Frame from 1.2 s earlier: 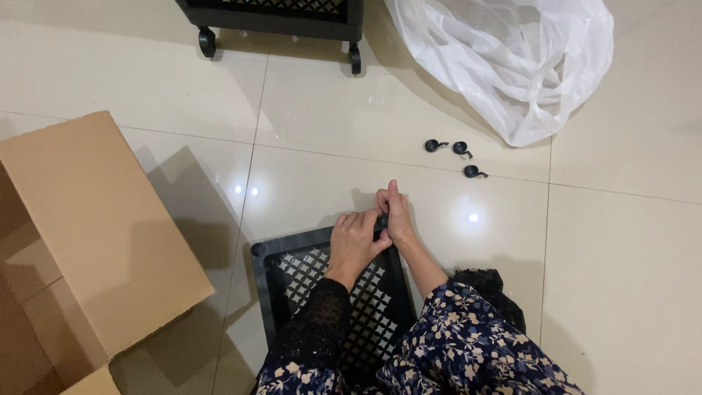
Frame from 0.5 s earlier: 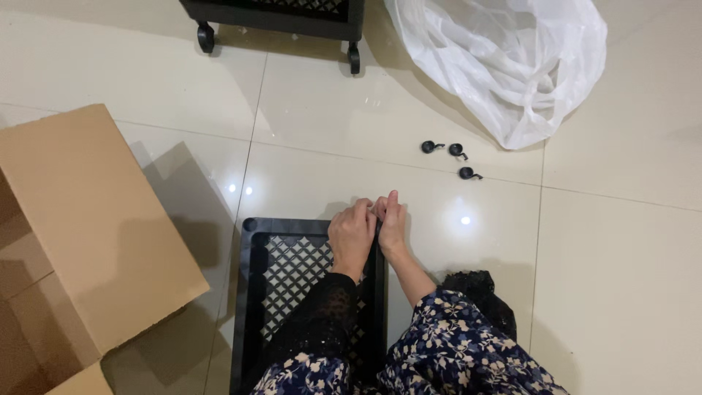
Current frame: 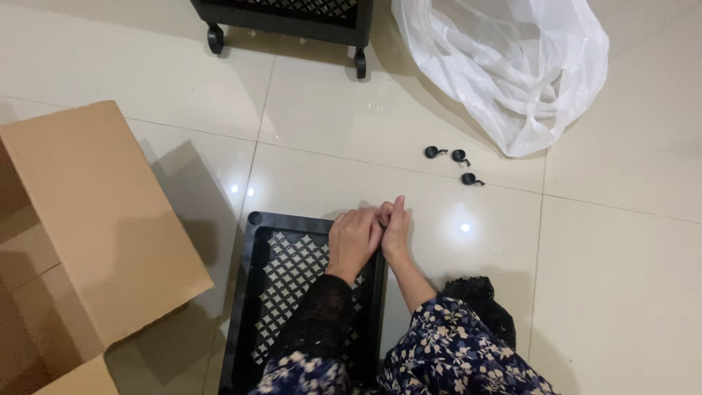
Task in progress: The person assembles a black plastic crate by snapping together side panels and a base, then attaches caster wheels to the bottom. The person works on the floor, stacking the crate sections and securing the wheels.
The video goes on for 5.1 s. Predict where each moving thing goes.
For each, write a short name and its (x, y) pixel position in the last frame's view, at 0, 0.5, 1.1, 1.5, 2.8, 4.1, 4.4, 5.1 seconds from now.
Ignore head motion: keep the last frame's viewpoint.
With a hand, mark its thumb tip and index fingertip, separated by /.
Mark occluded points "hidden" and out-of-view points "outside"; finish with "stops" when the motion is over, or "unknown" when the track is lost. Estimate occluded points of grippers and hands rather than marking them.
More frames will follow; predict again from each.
black plastic lattice tray: (306, 304) (306, 306) (324, 307) (327, 306) (323, 302) (303, 218) (300, 214) (301, 212)
small black caster wheel: (382, 223) (376, 235) (371, 224) (374, 220) (371, 220) (403, 256) (404, 258) (407, 266)
small black caster wheel: (469, 179) (469, 179) (469, 179) (469, 179) (469, 179) (469, 179) (469, 179) (453, 182)
left hand: (377, 221)/(376, 214) (378, 237)/(370, 227) (374, 236)/(362, 220) (374, 233)/(361, 219) (372, 234)/(360, 223) (371, 262)/(380, 234) (364, 266)/(377, 245) (361, 269)/(374, 247)
right hand: (405, 196)/(390, 224) (416, 210)/(389, 230) (403, 191)/(379, 216) (396, 182)/(380, 214) (390, 186)/(379, 217) (408, 253)/(412, 240) (405, 260)/(379, 219) (440, 202)/(447, 186)

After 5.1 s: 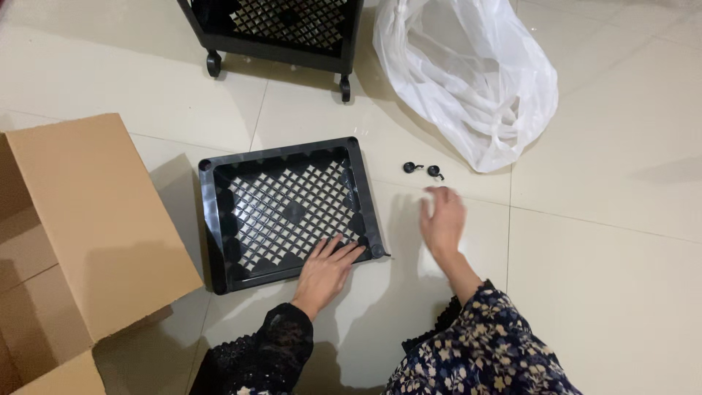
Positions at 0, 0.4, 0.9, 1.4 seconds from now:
black plastic lattice tray: (293, 213) (310, 213) (316, 216) (304, 219)
small black caster wheel: (431, 191) (449, 200) (322, 247) (273, 291)
left hand: (348, 269)/(360, 248) (374, 257)/(385, 236) (313, 255)/(312, 239) (264, 303)/(255, 290)
right hand: (419, 206)/(424, 192) (444, 202)/(445, 193) (316, 258)/(315, 239) (282, 296)/(281, 283)

